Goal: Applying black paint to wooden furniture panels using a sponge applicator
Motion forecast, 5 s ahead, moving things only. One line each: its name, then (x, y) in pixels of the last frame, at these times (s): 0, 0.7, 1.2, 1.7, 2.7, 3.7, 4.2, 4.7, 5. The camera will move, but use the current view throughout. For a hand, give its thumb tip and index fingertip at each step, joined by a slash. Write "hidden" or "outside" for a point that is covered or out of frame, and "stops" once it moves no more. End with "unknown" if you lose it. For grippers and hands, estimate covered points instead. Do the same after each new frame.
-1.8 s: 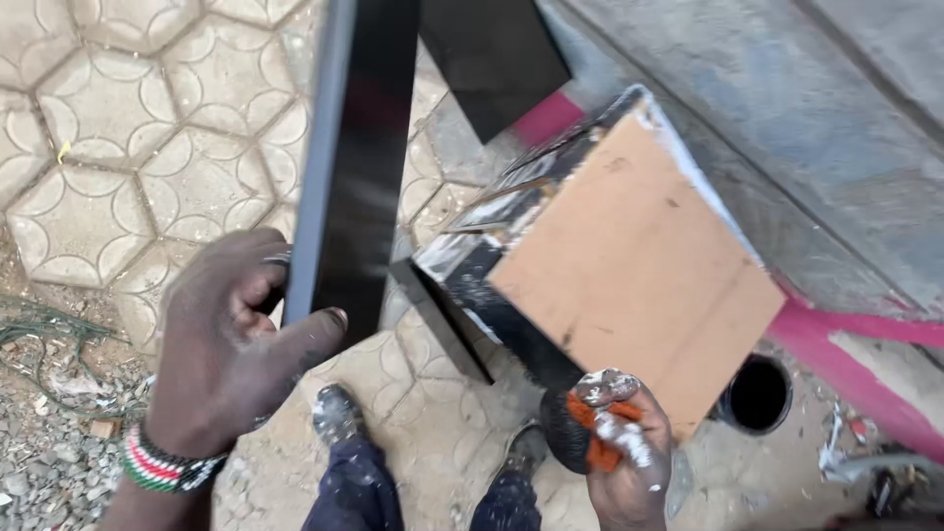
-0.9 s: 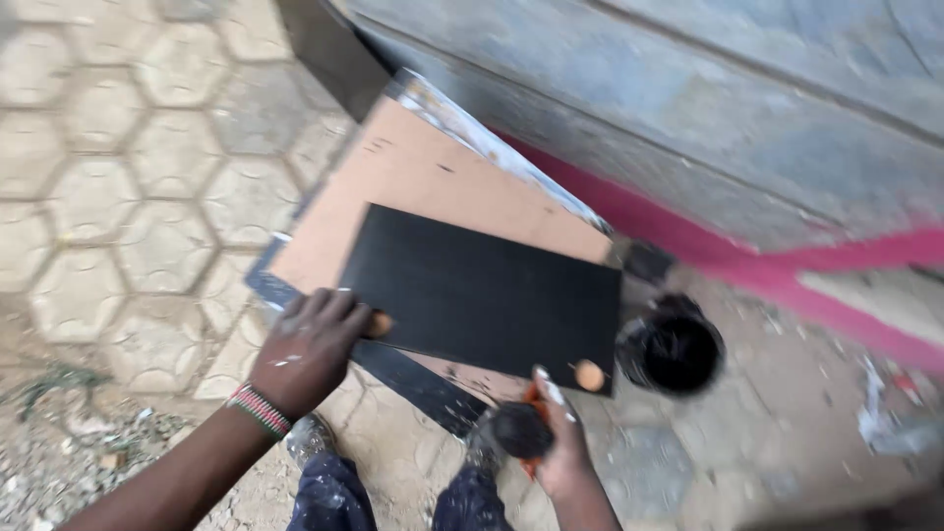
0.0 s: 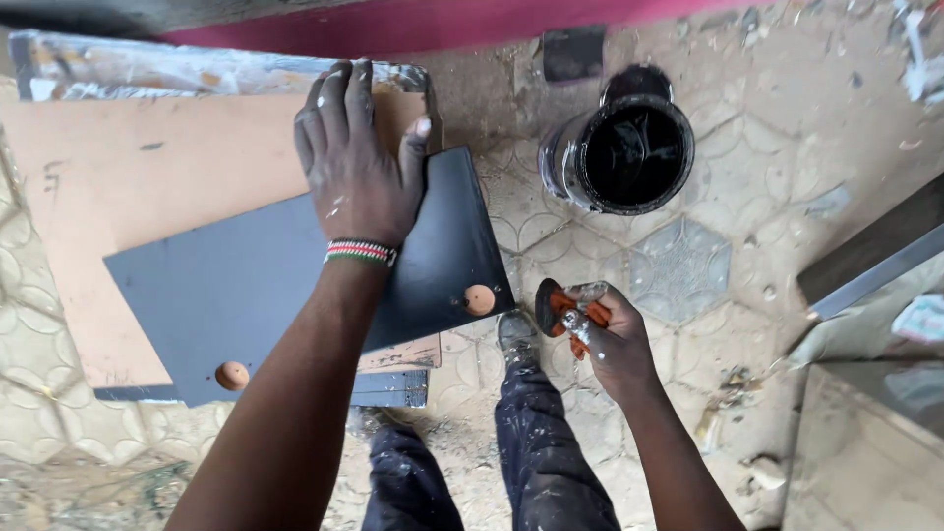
black panel with two hinge holes: (310, 280) (354, 240) (371, 237) (361, 236) (318, 260) (368, 240) (370, 246) (334, 262) (323, 266)
orange sponge applicator with black tip: (565, 313) (527, 298) (501, 178) (524, 314) (532, 340) (501, 159) (555, 360) (505, 399) (464, 388)
left hand: (429, 119)/(363, 69) (421, 117)/(385, 68) (419, 113)/(391, 68) (423, 112)/(391, 70) (422, 118)/(394, 75) (428, 108)/(394, 68) (429, 110)/(396, 72) (397, 118)/(384, 80) (390, 117)/(386, 137)
right hand: (566, 315)/(568, 295) (539, 300)/(529, 297) (504, 161)/(505, 171) (512, 278)/(494, 295) (536, 342)/(544, 346) (512, 130)/(509, 146) (544, 343)/(524, 346) (505, 370)/(484, 350) (471, 354)/(476, 360)

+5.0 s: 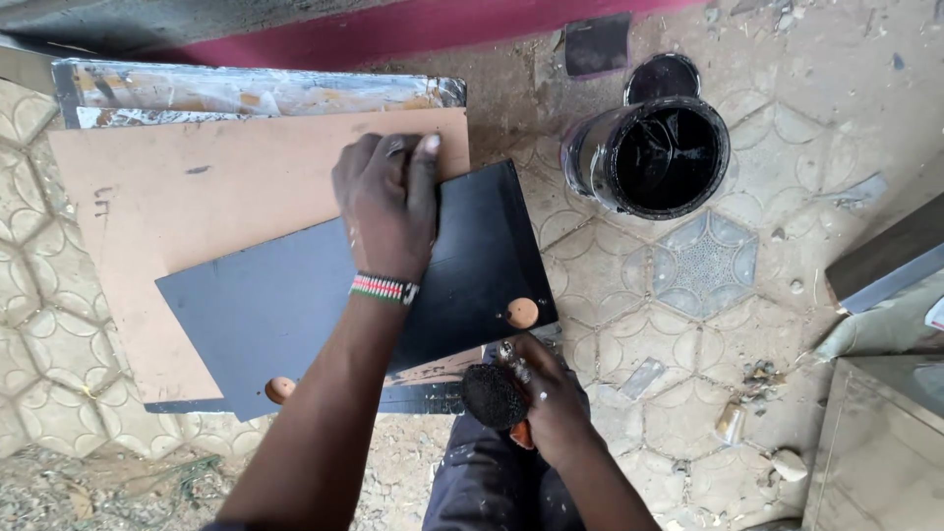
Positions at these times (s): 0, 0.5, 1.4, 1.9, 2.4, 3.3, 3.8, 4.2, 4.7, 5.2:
black panel with two hinge holes: (361, 288) (440, 278) (406, 243) (426, 230) (431, 226) (439, 225) (436, 228) (435, 224) (409, 228) (409, 232)
orange sponge applicator with black tip: (499, 401) (563, 297) (585, 333) (580, 152) (592, 149) (613, 86) (606, 236) (544, 305) (561, 277) (585, 400)
left hand: (429, 141)/(422, 158) (414, 220)/(398, 189) (447, 211)/(450, 210) (547, 115)/(497, 159) (538, 119)/(488, 168) (528, 119)/(483, 172) (529, 117)/(485, 171) (533, 114)/(483, 168) (538, 119)/(508, 153) (560, 155)/(477, 175)
right hand: (504, 367)/(510, 374) (570, 254)/(551, 271) (593, 334)/(600, 320) (589, 151)/(593, 142) (602, 139)/(604, 164) (639, 83)/(638, 55) (621, 214)/(593, 217) (551, 268)/(532, 275) (558, 285)/(580, 296) (585, 391)/(582, 379)

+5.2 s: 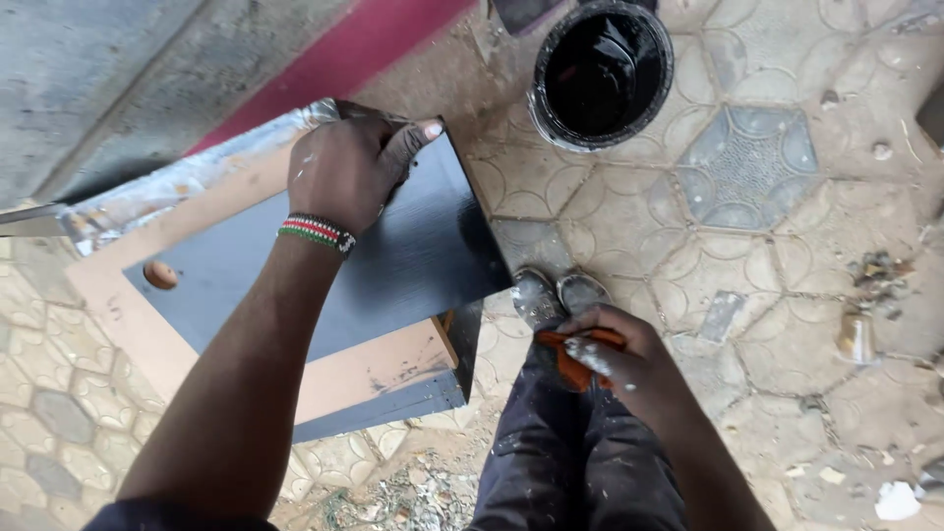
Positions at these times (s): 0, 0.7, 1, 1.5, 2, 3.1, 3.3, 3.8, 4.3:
black panel with two hinge holes: (327, 251) (379, 251) (374, 247) (383, 244) (370, 223) (378, 233) (376, 231) (380, 242) (372, 228)
orange sponge applicator with black tip: (572, 357) (543, 303) (509, 325) (409, 24) (531, 377) (406, 104) (480, 330) (500, 119) (510, 278)
left hand: (436, 126)/(381, 176) (253, 141)/(206, 147) (359, 197)/(291, 155) (385, 194)/(302, 144) (386, 181)/(302, 145) (382, 188)/(300, 150) (389, 188)/(298, 150) (390, 186)/(298, 148) (388, 180)/(304, 149)
right hand: (569, 348)/(565, 336) (555, 298)/(550, 274) (512, 333)/(510, 323) (422, 15)/(416, 2) (531, 380)/(547, 383) (420, 98)/(446, 97) (490, 330)/(508, 339) (505, 95)/(502, 96) (503, 251)/(495, 263)

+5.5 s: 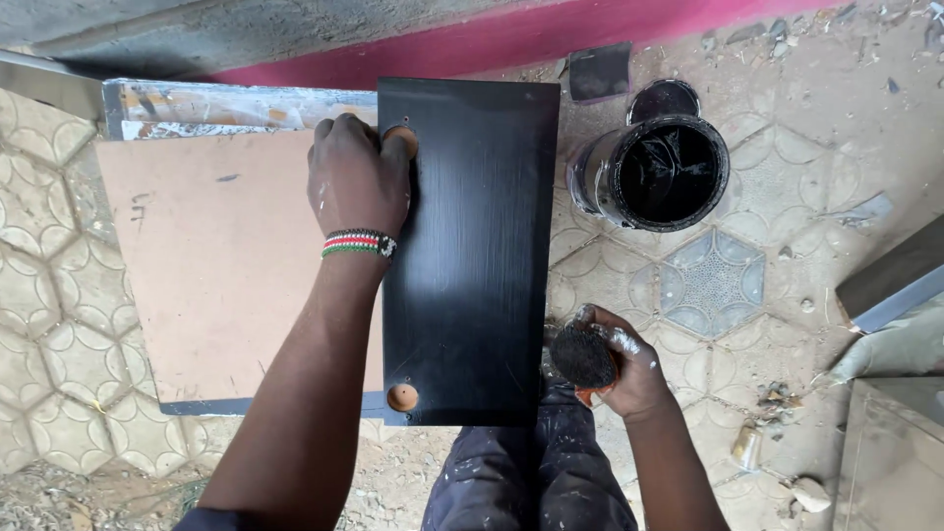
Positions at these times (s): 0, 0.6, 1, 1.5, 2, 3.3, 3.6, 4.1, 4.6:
black panel with two hinge holes: (466, 254) (417, 249) (411, 258) (433, 261) (433, 261) (433, 261) (433, 261) (433, 261) (444, 236)
orange sponge applicator with black tip: (584, 361) (568, 382) (635, 294) (658, 168) (659, 171) (682, 191) (689, 189) (630, 204) (491, 211)
left hand: (403, 141)/(376, 149) (313, 151)/(311, 131) (317, 156)/(312, 137) (641, 288)/(625, 302) (657, 277)/(656, 274) (675, 252)/(648, 216) (683, 253)/(651, 219) (429, 282)/(440, 323) (412, 293)/(269, 268)
right hand: (606, 330)/(587, 322) (576, 349)/(558, 356) (644, 279)/(640, 266) (659, 168)/(660, 168) (663, 173)/(658, 167) (670, 177)/(677, 183) (675, 173)/(684, 180) (633, 177)/(612, 208) (508, 196)/(513, 205)

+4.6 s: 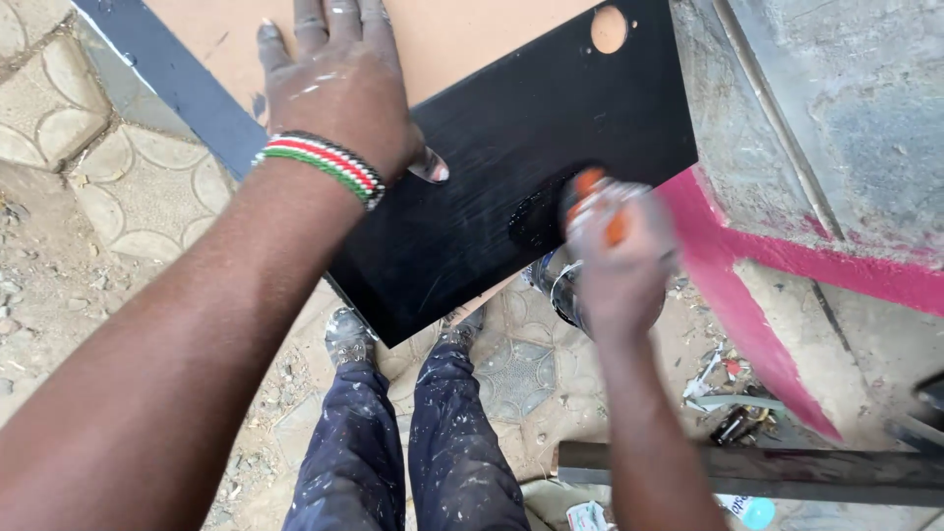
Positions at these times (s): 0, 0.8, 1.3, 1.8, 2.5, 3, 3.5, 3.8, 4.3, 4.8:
black panel with two hinge holes: (501, 170) (494, 163) (501, 159) (493, 162) (500, 157) (505, 173) (519, 188) (501, 173) (492, 182) (492, 182)
orange sponge applicator with black tip: (587, 204) (361, 330) (425, 289) (680, 149) (592, 151) (738, 73) (414, 216) (759, 7) (426, 137) (592, 55)
left hand: (451, 180)/outside (435, 181)/outside (441, 186)/outside (433, 188)/outside (439, 182)/outside (404, 151)/outside (373, 53)/(386, 69) (398, 134)/(364, 71) (389, 95)/(329, 42) (392, 48)/outside
right hand: (616, 210)/(607, 219) (359, 359)/(353, 349) (466, 313)/(458, 310) (702, 150)/(696, 130) (595, 143)/(586, 138) (769, 55)/(752, 69) (425, 226)/(424, 224) (787, 12)/outside (421, 155)/(430, 148) (612, 31)/(598, 33)

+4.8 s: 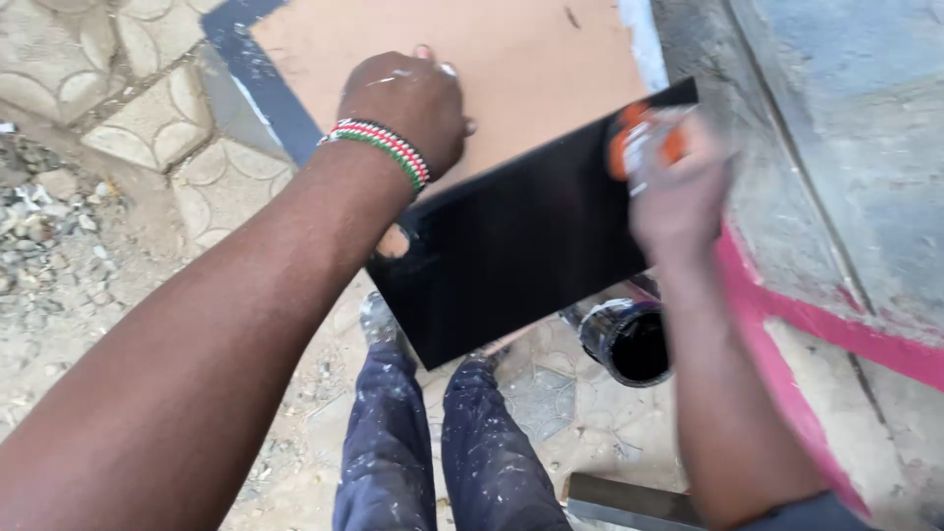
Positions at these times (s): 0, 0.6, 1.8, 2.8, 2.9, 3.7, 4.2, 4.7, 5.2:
black panel with two hinge holes: (538, 233) (538, 233) (538, 233) (517, 226) (519, 223) (537, 251) (538, 288) outside outside
orange sponge applicator with black tip: (637, 143) (263, 335) (459, 383) (559, 406) (561, 406) (612, 474) outside outside hidden
left hand: (468, 123)/(437, 75) (428, 113)/(443, 93) (285, 284)/(286, 254) (302, 290)/(289, 267) (313, 291)/(287, 259) (416, 338)/(423, 330) outside/(501, 530) unknown
right hand: (657, 127)/(645, 126) (266, 342)/(245, 331) (469, 389)/(473, 373) (578, 399)/(573, 384) (580, 400)/(577, 385) (661, 468)/(640, 440) outside outside unknown

